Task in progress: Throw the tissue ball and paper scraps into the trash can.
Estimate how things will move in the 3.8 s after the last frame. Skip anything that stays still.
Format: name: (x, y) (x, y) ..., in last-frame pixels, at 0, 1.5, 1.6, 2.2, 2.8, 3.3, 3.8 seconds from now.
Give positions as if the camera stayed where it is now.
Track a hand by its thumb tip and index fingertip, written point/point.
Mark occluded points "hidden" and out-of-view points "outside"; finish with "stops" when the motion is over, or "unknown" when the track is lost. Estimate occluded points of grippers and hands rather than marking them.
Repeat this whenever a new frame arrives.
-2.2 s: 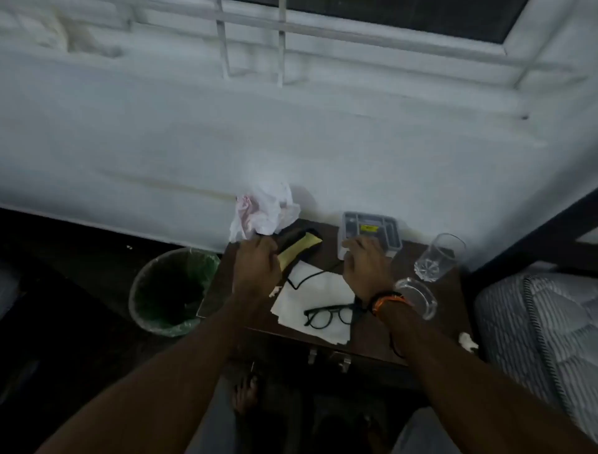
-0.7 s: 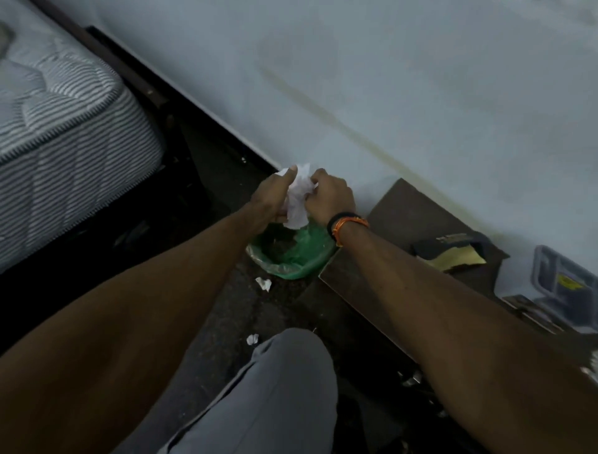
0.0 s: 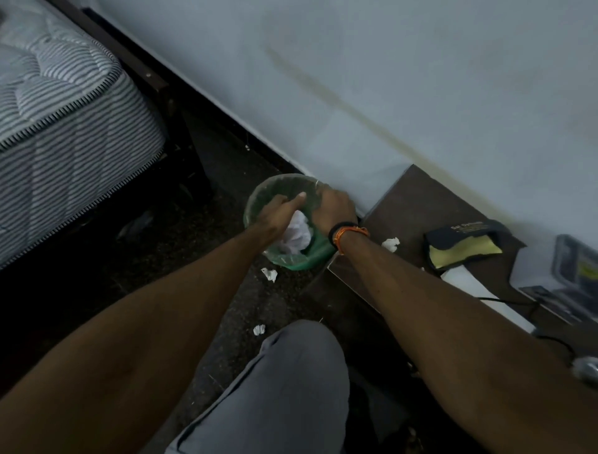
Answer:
small white paper scrap: (391, 244) hidden hidden hidden (523, 324) (458, 273) (396, 225)
left hand: (305, 193)/(297, 216) (430, 290)/(417, 278) (424, 289)/(417, 282) (567, 367)/(560, 359) outside outside (417, 250)/(423, 248)
right hand: (319, 206)/(319, 195) (574, 334)/(554, 319) outside/(581, 342) outside outside outside (476, 277)/(461, 270)

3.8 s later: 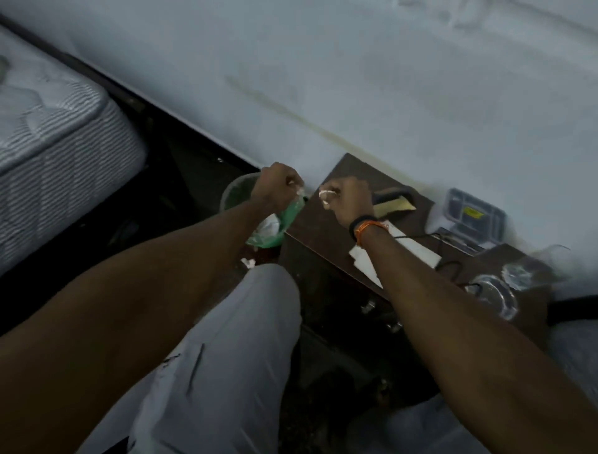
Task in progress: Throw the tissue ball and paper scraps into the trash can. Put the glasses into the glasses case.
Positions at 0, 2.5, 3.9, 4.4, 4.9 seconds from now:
small white paper scrap: (248, 263) (221, 261) hidden hidden hidden
left hand: (293, 189)/(298, 188) (230, 300)/(228, 300) (205, 212)/(208, 204) (249, 194)/(251, 195) (331, 200)/(334, 203)
right hand: (330, 197)/(322, 195) (226, 276)/(224, 269) (227, 195)/(228, 200) (268, 178)/(264, 177) (396, 196)/(382, 190)

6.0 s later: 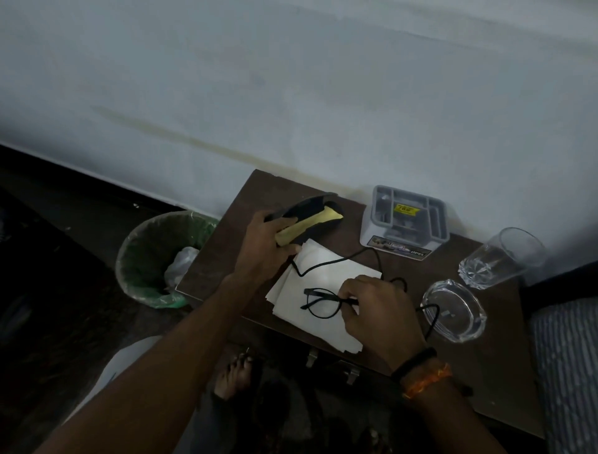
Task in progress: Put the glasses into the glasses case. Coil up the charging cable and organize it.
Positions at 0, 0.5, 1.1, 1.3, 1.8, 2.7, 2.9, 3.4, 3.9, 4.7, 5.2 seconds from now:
black-framed glasses: (338, 302) (343, 225) (299, 232) (297, 231) (294, 229) hidden hidden hidden hidden hidden hidden
black glasses case: (305, 219) (305, 227) (301, 220) (296, 217) (297, 218) (295, 225) (295, 225) (293, 225) (290, 217) (298, 189) (298, 189)
black charging cable: (379, 267) (379, 267) (379, 267) (379, 267) (379, 267) (379, 267) (379, 267) (379, 267) (379, 267) (336, 246) (330, 216)
left hand: (300, 250)/(292, 220) (290, 254)/(291, 206) (284, 256)/(289, 200) (281, 252)/(286, 198) (278, 250)/(284, 203) (276, 238)/(276, 219) (276, 240)/(278, 211) (275, 242)/(278, 212) (280, 235)/(283, 206) (277, 227)/(287, 213) (319, 235)/(317, 242)
right hand: (349, 305)/(343, 304) (358, 231)/(355, 220) (316, 226)/(307, 222) (314, 227)/(307, 225) (311, 226)/(303, 214) (317, 231)/(316, 215) (313, 230)/(314, 210) (312, 237)/(313, 214) (318, 221)/(316, 203) (344, 258)/(329, 241) (349, 213)/(341, 206)

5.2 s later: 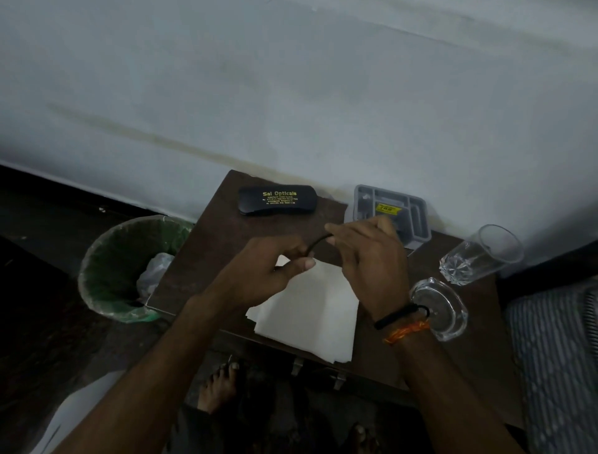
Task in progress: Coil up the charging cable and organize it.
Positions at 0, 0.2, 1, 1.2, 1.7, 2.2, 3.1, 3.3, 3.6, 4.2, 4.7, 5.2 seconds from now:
black charging cable: (322, 238) (352, 225) (385, 246) (389, 245) (415, 219) (405, 275) (421, 258) (423, 266) (415, 238) (389, 248) (362, 230) (388, 264)
left hand: (311, 257)/(309, 264) (331, 252)/(332, 270) (385, 264)/(415, 264) (369, 242)/(397, 227) (383, 269)/(380, 266) (395, 262)/(404, 269) (417, 299)/(426, 314) (418, 313)/(426, 324) (382, 243)/(399, 258) (391, 271)/(412, 228) (357, 251)/(362, 207) (379, 282)/(396, 275)
right hand: (342, 234)/(334, 225) (368, 224)/(364, 215) (374, 256)/(368, 236) (387, 245)/(376, 240) (416, 236)/(405, 215) (453, 253)/(448, 233) (404, 246)/(420, 204) (418, 238)/(417, 203) (456, 254)/(437, 236) (383, 251)/(369, 239) (381, 265)/(376, 279) (416, 239)/(406, 244)

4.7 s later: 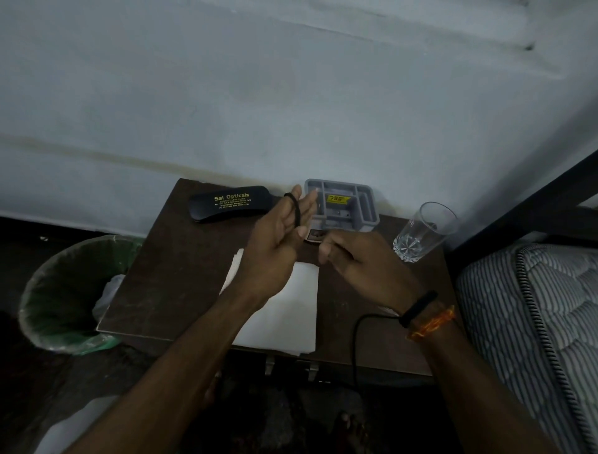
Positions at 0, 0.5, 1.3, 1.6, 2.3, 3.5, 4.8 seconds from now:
black charging cable: (297, 212) (323, 239) (325, 239) (320, 233) (321, 239) (324, 249) (316, 261)
left hand: (301, 235)/(301, 191) (323, 260)/(339, 251) (324, 250)/(341, 243) (322, 238)/(346, 230) (323, 240)/(338, 242) (326, 241)/(341, 252) (325, 226)/(339, 265)
right hand: (325, 245)/(323, 258) (352, 214)/(344, 220) (344, 217)/(342, 231) (341, 224)/(331, 234) (344, 221)/(341, 238) (350, 212)/(347, 226) (332, 246)/(320, 241)

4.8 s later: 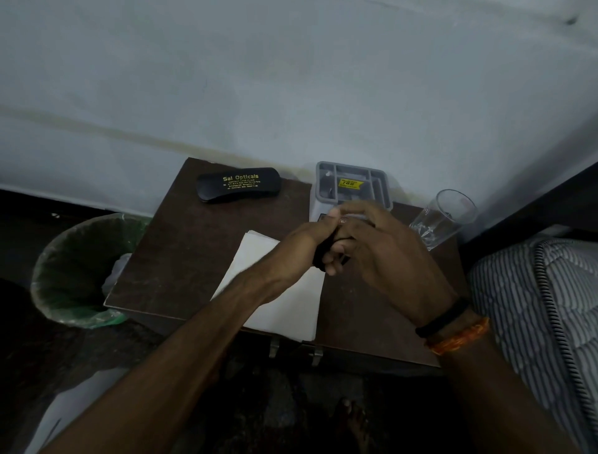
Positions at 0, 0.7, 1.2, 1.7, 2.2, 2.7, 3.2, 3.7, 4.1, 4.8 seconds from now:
black charging cable: (325, 246) (336, 241) (332, 246) (345, 249) (330, 235) (332, 230) (320, 229) (337, 236) (339, 229) (345, 239)
left hand: (336, 210)/(349, 252) (336, 226)/(335, 225) (323, 230)/(331, 222) (335, 239)/(345, 227) (318, 224)/(323, 211) (317, 222)/(321, 208) (308, 214)/(308, 201) (328, 221)/(332, 216) (333, 227)/(334, 208) (339, 248)/(343, 222)
right hand: (343, 231)/(330, 226) (354, 225)/(347, 231) (364, 237)/(367, 243) (374, 216)/(375, 218) (358, 238)/(342, 218) (318, 242)/(333, 219) (322, 231)/(322, 226) (385, 208)/(385, 203) (371, 220)/(355, 225) (348, 239)/(350, 223)

